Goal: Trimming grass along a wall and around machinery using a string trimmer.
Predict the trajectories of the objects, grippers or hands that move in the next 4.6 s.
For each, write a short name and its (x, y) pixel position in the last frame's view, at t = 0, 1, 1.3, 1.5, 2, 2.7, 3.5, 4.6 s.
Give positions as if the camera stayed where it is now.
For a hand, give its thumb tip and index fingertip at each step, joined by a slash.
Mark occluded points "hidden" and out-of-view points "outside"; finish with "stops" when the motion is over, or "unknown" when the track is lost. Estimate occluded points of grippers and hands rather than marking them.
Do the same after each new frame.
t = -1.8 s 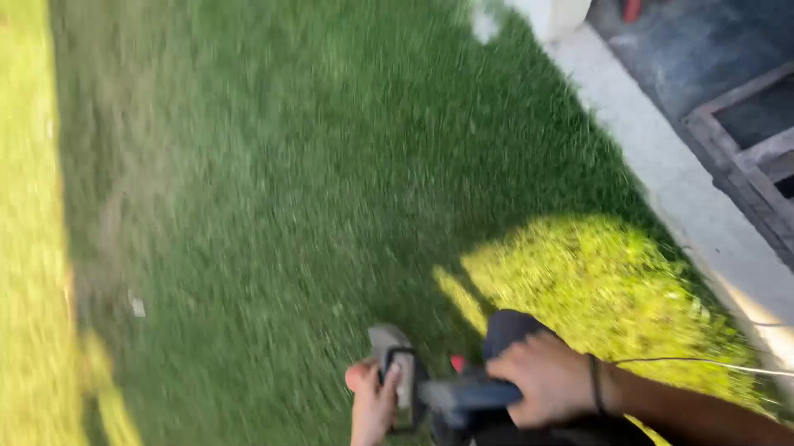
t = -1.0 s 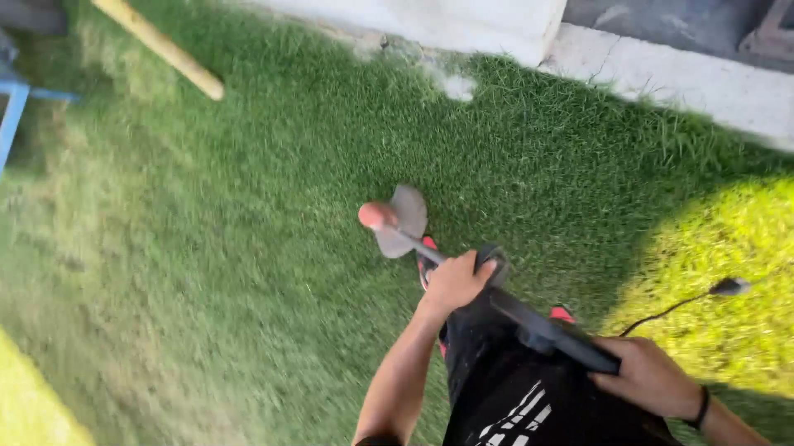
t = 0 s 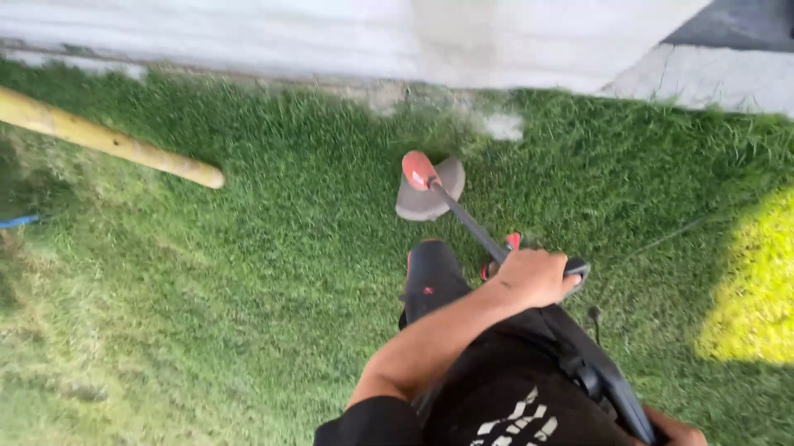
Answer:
red and black string trimmer: (494, 248) (422, 276) (430, 281) (414, 273) (297, 208) (234, 207) (188, 179) (129, 151)
left hand: (574, 272)/(554, 279) (452, 344)/(440, 334) (458, 349)/(447, 339) (440, 338)/(422, 335) (324, 254)/(314, 253) (253, 250)/(241, 247) (169, 228)/(168, 227) (119, 189)/(114, 190)
right hand: (622, 430)/(627, 407) outside/(421, 443) outside/(400, 444) outside/(401, 440) (293, 376)/(304, 370) (210, 358)/(228, 353) (137, 331)/(160, 329) (82, 304)/(110, 299)

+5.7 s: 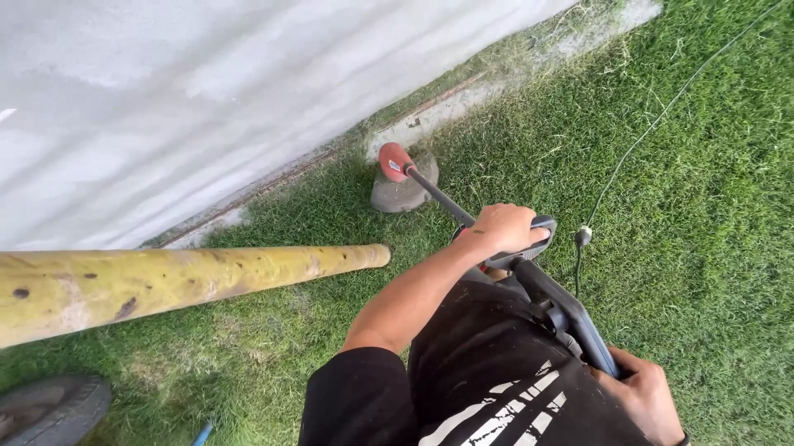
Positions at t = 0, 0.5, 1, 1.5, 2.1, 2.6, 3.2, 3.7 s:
red and black string trimmer: (466, 221) (515, 216) (440, 249) (407, 297) (360, 252) (337, 256) (376, 270) (368, 272)
left hand: (548, 229)/(525, 236) (572, 252)/(551, 257) (491, 272)/(473, 275) (412, 279)/(403, 284) (392, 273)/(383, 276) (380, 276)/(371, 278) (348, 253)/(350, 249) (342, 251)/(346, 250)
right hand: (590, 372)/(588, 359) (568, 403)/(575, 385) (528, 399)/(533, 382) (470, 393)/(474, 375) (454, 407)/(461, 376) (443, 402)/(447, 377) (476, 329)/(471, 310) (461, 336)/(463, 310)

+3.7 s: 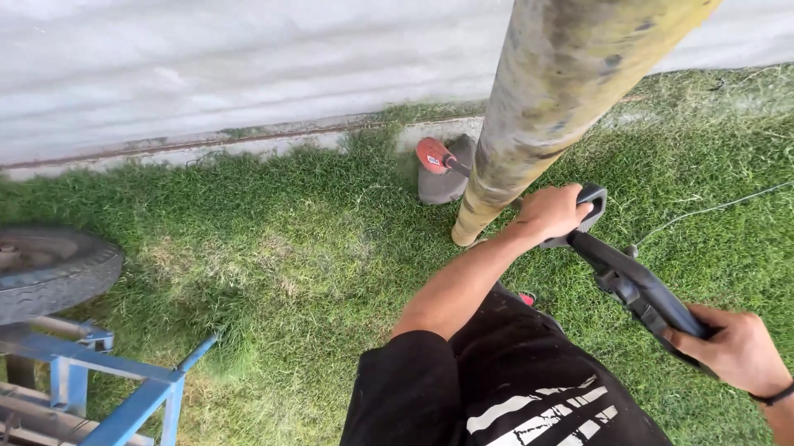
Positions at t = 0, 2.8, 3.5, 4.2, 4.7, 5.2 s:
red and black string trimmer: (578, 239) (376, 439) (302, 299) (283, 275) (283, 289) (251, 287)
left hand: (589, 205)/(577, 206) outside (288, 307)/(312, 313) (293, 283)/(308, 291) (293, 289)/(307, 296) (258, 279)/(272, 283)

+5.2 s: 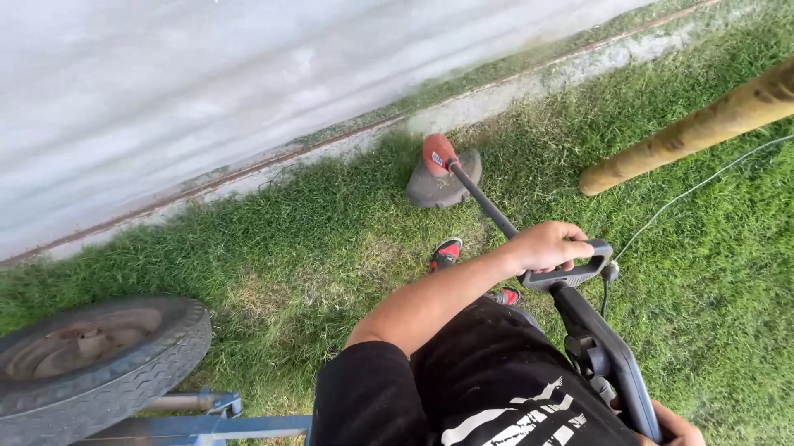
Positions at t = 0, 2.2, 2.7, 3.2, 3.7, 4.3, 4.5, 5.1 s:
red and black string trimmer: (541, 273) (421, 263) (432, 249) (426, 253) (394, 257) (359, 266) (373, 267) (291, 300)
left hand: (591, 252)/(589, 256) (453, 234)/(469, 227) (440, 210)/(456, 199) (438, 213)/(456, 203) (395, 218)/(414, 208) (348, 225)/(366, 221) (356, 228)/(371, 225) (296, 261)/(323, 258)

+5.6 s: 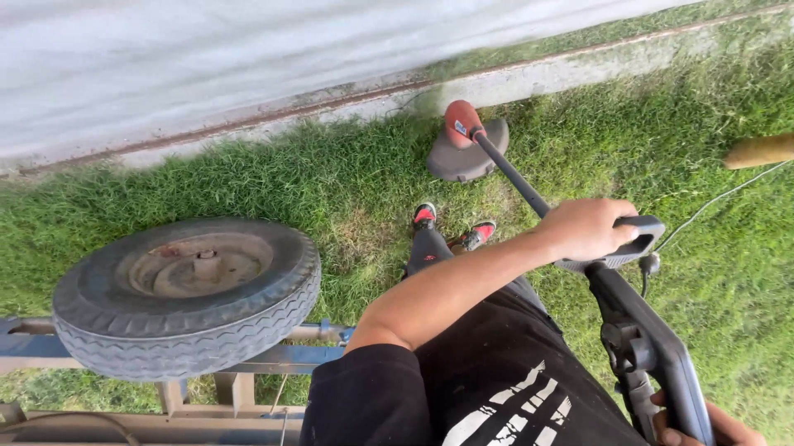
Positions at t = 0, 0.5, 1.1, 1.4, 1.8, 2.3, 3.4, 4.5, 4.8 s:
red and black string trimmer: (583, 264) (550, 276) (574, 281) (573, 284) (549, 279) (574, 298) (443, 288) (448, 288) (437, 284)
left hand: (633, 233)/(630, 232) (591, 242)/(585, 248) (615, 252)/(609, 257) (614, 254)/(604, 262) (588, 249)/(580, 258) (614, 271)/(608, 275) (450, 258)/(449, 267) (457, 258)/(456, 266) (441, 251)/(441, 264)
right hand: (654, 425)/(655, 401) (648, 424)/(636, 393) (652, 434)/(644, 404) (651, 434)/(646, 404) (639, 423)/(628, 390) (632, 440)/(634, 414) (539, 396)/(535, 384) (538, 413)/(530, 381) (533, 401)/(526, 368)

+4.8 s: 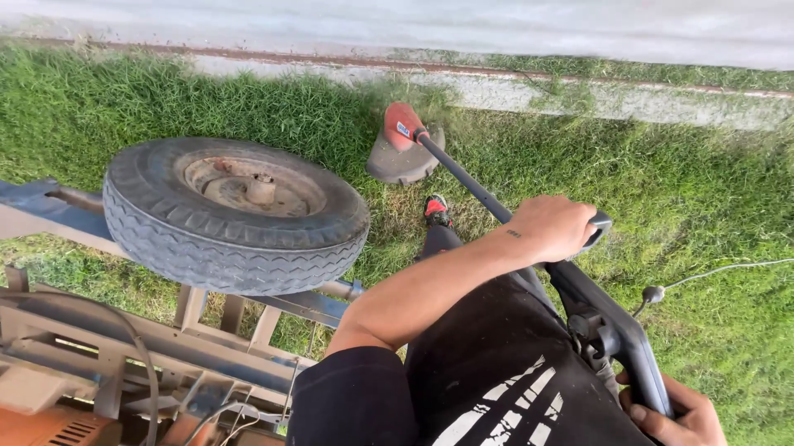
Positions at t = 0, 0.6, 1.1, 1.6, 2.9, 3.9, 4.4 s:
red and black string trimmer: (553, 264) (590, 281) (555, 246) (450, 220) (366, 108) (269, 59) (225, 47)
left hand: (594, 224)/(582, 239) (634, 250)/(627, 252) (570, 209)/(581, 182) (443, 187)/(445, 158) (333, 63)/(336, 90) (221, 5)/(232, 34) outside/(185, 10)
right hand: (632, 412)/(622, 377) (635, 429)/(641, 410) (646, 395)/(641, 366) (572, 331)/(562, 300) (495, 141)/(483, 129) (392, 89)/(384, 75) (342, 64)/(338, 55)

